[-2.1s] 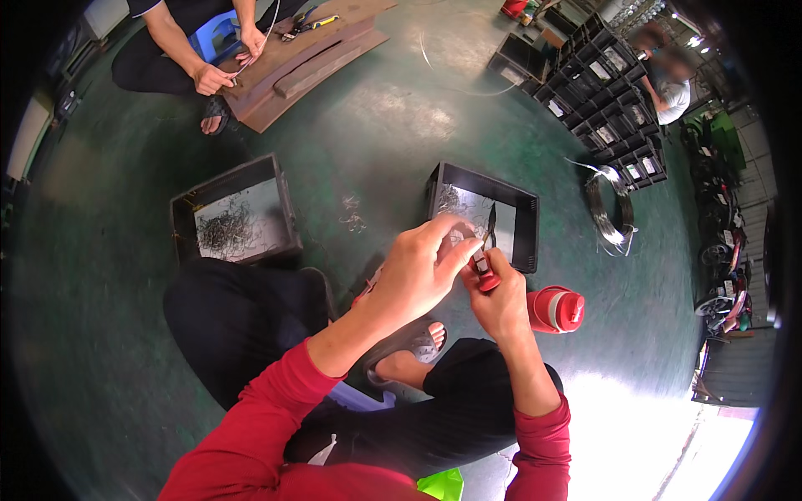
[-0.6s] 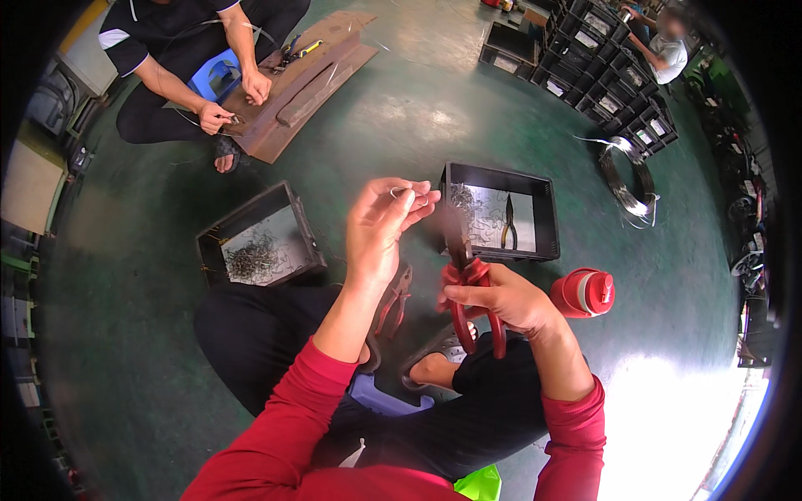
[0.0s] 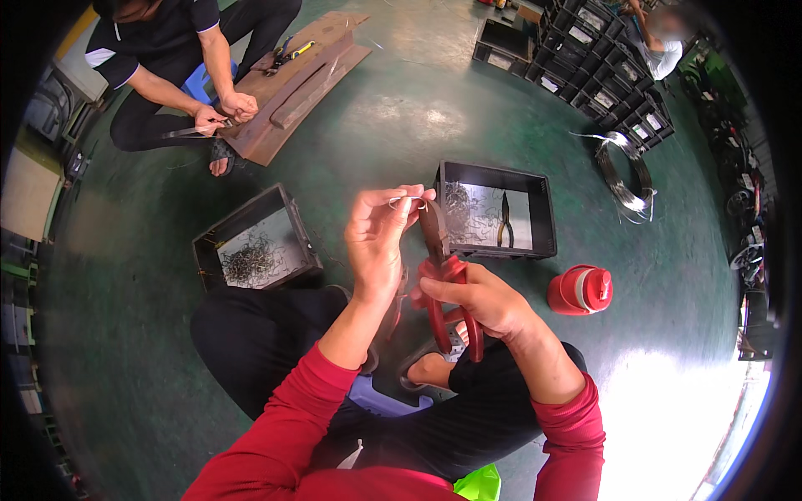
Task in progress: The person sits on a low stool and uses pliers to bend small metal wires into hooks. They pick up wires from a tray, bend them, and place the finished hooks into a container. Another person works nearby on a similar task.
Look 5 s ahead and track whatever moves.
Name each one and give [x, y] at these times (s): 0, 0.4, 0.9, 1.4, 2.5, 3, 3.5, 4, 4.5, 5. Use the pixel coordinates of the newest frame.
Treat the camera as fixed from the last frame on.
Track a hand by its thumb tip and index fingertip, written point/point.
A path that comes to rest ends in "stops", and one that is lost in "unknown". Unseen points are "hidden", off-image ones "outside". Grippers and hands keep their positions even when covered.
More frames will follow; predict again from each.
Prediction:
large red-handled pliers: [444, 268] [443, 267] [454, 272] [467, 260] [505, 237] [495, 233] [503, 235] [511, 233] [475, 249] [467, 253]
pliers with worn red and black handles: [396, 304] [396, 304] [396, 304] [396, 304] [424, 244] [449, 240] [454, 248] [450, 243] [416, 218] [394, 208]
small bent wire hook: [407, 199] [411, 204] [422, 209] [440, 198] [476, 175] [470, 174] [474, 181] [483, 180] [436, 201] [428, 207]
left hand: [403, 201]/[402, 195] [409, 205]/[410, 198] [422, 209]/[419, 204] [410, 226]/[401, 205] [428, 261]/[423, 249] [442, 265]/[426, 228] [447, 269]/[443, 258] [444, 273]/[438, 252] [420, 224]/[412, 210] [414, 215]/[399, 189]
right hand: [424, 278]/[414, 282] [424, 275]/[416, 282] [436, 277]/[431, 291] [449, 262]/[447, 275] [485, 228]/[496, 252] [477, 228]/[493, 244] [488, 238]/[509, 241] [499, 237]/[518, 237] [458, 257]/[477, 257] [454, 263]/[477, 260]

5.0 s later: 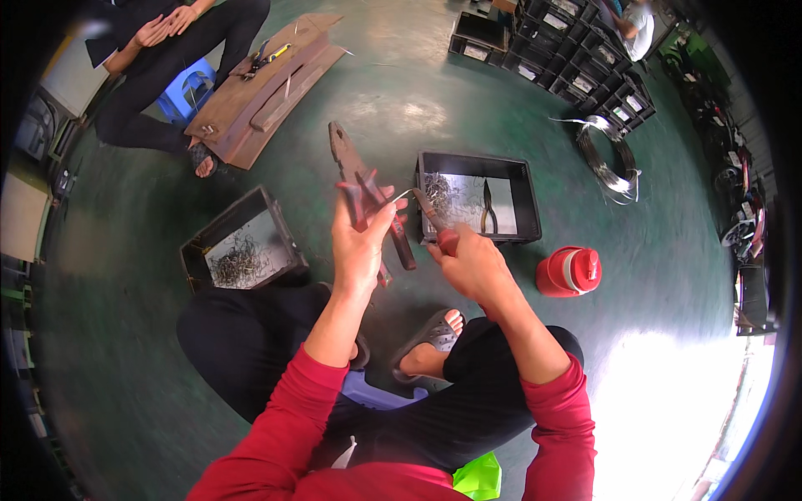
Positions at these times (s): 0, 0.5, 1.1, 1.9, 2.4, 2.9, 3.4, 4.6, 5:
large red-handled pliers: [446, 238] [443, 253] [441, 252] [471, 217] [468, 214] [464, 215] [468, 222] [503, 227] [518, 219]
pliers with worn red and black handles: [365, 193] [368, 192] [358, 190] [407, 218] [418, 220] [420, 219] [414, 230] [396, 268] [392, 286]
small bent wire hook: [403, 194] [401, 199] [401, 201] [439, 162] [437, 162] [435, 163] [436, 172] [487, 172] hidden
left hand: [390, 203]/[374, 179] [387, 199]/[379, 174] [387, 203]/[375, 179] [407, 244]/[404, 208] [408, 253]/[403, 210] [408, 249]/[403, 210] [410, 263]/[411, 239] [396, 288]/[391, 272] [385, 295]/[380, 287]
right hand: [434, 249]/[457, 245] [420, 264]/[429, 263] [418, 262]/[428, 267] [454, 215]/[467, 233] [449, 218]/[468, 224] [443, 220]/[460, 228] [457, 229]/[479, 228] [483, 216]/[486, 226] [504, 210]/[501, 217]

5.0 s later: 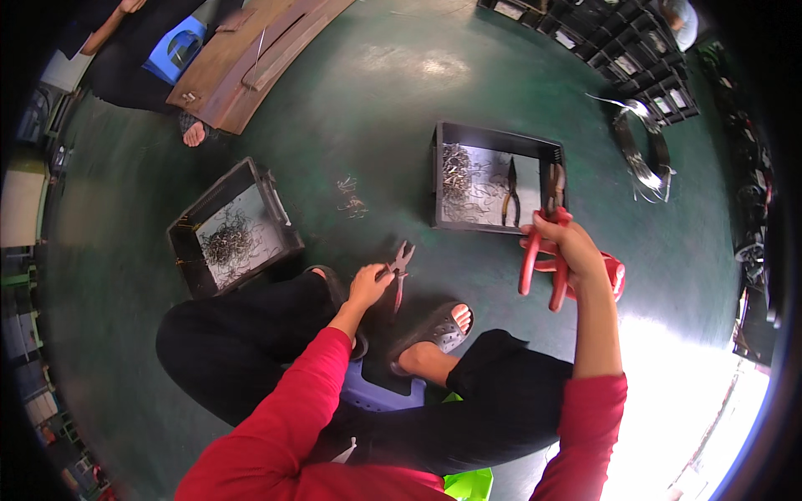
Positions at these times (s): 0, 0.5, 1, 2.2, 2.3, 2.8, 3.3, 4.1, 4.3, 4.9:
large red-handled pliers: [551, 228] [552, 232] [536, 237] [446, 275] [428, 286] [413, 308] [412, 313] [511, 271] [517, 258] [508, 234]
pliers with worn red and black handles: [397, 271] [388, 276] [388, 276] [388, 276] [388, 276] [388, 276] [388, 276] [388, 276] [388, 276] [380, 243]
small bent wire hook: hidden hidden [367, 167] [360, 198] [356, 201] [361, 223] [367, 224] [501, 173] [505, 173] [482, 146]
left hand: [389, 278]/[384, 267] [346, 180]/[340, 179] [362, 159]/[361, 161] [325, 197]/[323, 183] [317, 206]/[313, 194] [322, 222]/[313, 215] [331, 234]/[327, 229] [397, 244]/[376, 213] [403, 297]/[381, 263] [388, 260]/[387, 246]
right hand: [537, 217]/[531, 221] [538, 227]/[532, 233] [514, 243]/[516, 238] [415, 291]/[415, 277] [401, 303]/[393, 287] [383, 327]/[372, 310] [383, 325]/[372, 325] [485, 259]/[476, 283] [492, 248]/[487, 268] [479, 225]/[478, 243]

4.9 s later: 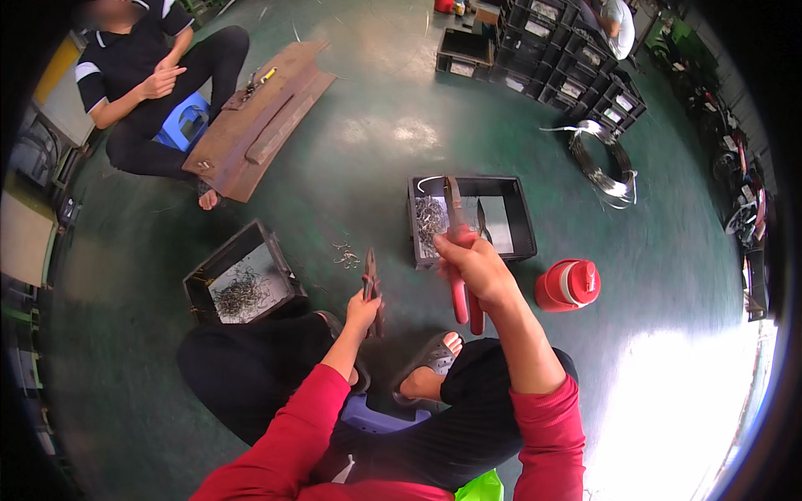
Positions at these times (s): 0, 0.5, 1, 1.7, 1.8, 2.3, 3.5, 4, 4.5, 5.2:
large red-handled pliers: [461, 242] [445, 238] [432, 240] [445, 243] [445, 239] [435, 234] [414, 236] [428, 248] [486, 193] [500, 230]
pliers with worn red and black handles: [372, 287] [377, 247] [374, 247] [381, 256] [378, 253] [367, 248] [365, 247] [346, 244] [344, 240] [351, 243]
small bent wire hook: [429, 180] [407, 177] [395, 182] [408, 187] [411, 181] [408, 171] [383, 170] [398, 202] [473, 151] [455, 170]
left hand: [380, 300]/[378, 289] [385, 272]/[378, 253] [385, 271]/[373, 251] [395, 287]/[377, 251] [394, 283]/[372, 245] [386, 279]/[365, 236] [382, 278]/[352, 230] [367, 267]/[340, 231] [364, 270]/[342, 246] [370, 276]/[348, 240]
right hand: [435, 237]/[441, 256] [421, 236]/[440, 242] [407, 239]/[436, 246] [421, 241]/[447, 245] [420, 237]/[444, 243] [410, 228]/[421, 247] [387, 231]/[417, 236] [407, 251]/[430, 255] [473, 192]/[471, 187] [493, 236]/[488, 233]

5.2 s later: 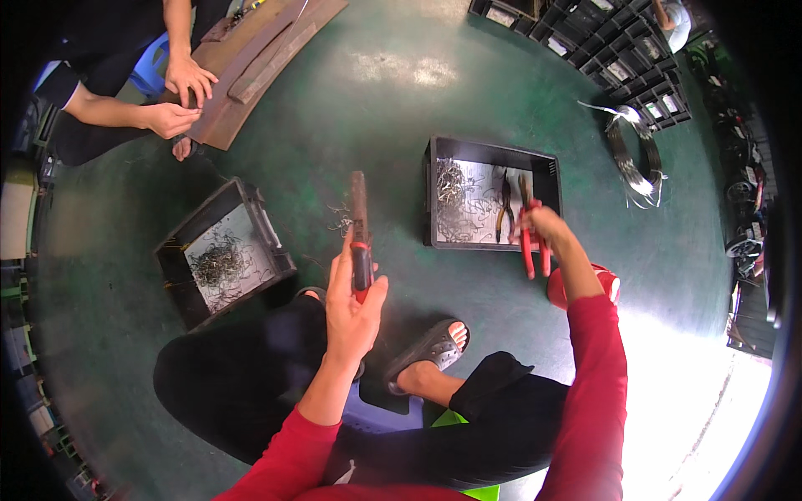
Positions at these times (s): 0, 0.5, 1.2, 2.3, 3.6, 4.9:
large red-handled pliers: [531, 219] [506, 268] [467, 264] [487, 263] [455, 349] [467, 356]
pliers with worn red and black handles: [361, 244] [406, 286] [401, 296] [407, 310] [364, 377] [364, 377]
small bent wire hook: [503, 148] [482, 186] [441, 168] [454, 181] hidden [412, 310]
left hand: [382, 281]/[355, 230] [413, 312]/[393, 246] [406, 313]/[386, 252] [410, 340]/[403, 276] [381, 293]/[387, 266] [394, 324]/[418, 310]
right hand: [523, 224]/[517, 219] [478, 269]/[485, 274] [433, 266]/[457, 261] [462, 266]/[489, 254] [436, 363]/[422, 358] [444, 381]/[440, 357]

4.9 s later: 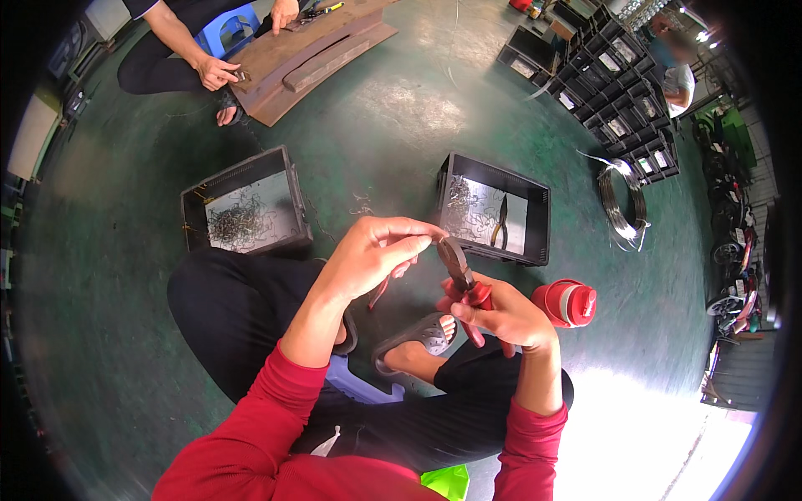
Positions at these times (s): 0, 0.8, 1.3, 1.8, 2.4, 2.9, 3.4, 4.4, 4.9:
large red-handled pliers: [471, 291] [471, 279] [472, 276] [465, 264] [436, 282] [451, 279] [456, 277] [461, 271] [465, 266]
small bent wire hook: [436, 239] [446, 240] [446, 239] [434, 223] [415, 211] [426, 216] [427, 232] [434, 237] [437, 221]
left hand: [425, 241]/[442, 236] [428, 246]/[443, 240] [431, 247]/[443, 237] [421, 223]/[432, 216] [404, 209]/[406, 206] [416, 218]/[420, 201] [412, 235]/[430, 226] [423, 241]/[434, 236] [428, 235]/[429, 208]
right hand: [452, 307]/[447, 295] [451, 291]/[465, 287] [451, 280]/[466, 280] [450, 276]/[464, 272] [414, 290]/[407, 288] [426, 287]/[428, 284] [433, 289]/[449, 284] [444, 274]/[459, 270] [446, 274]/[459, 268]

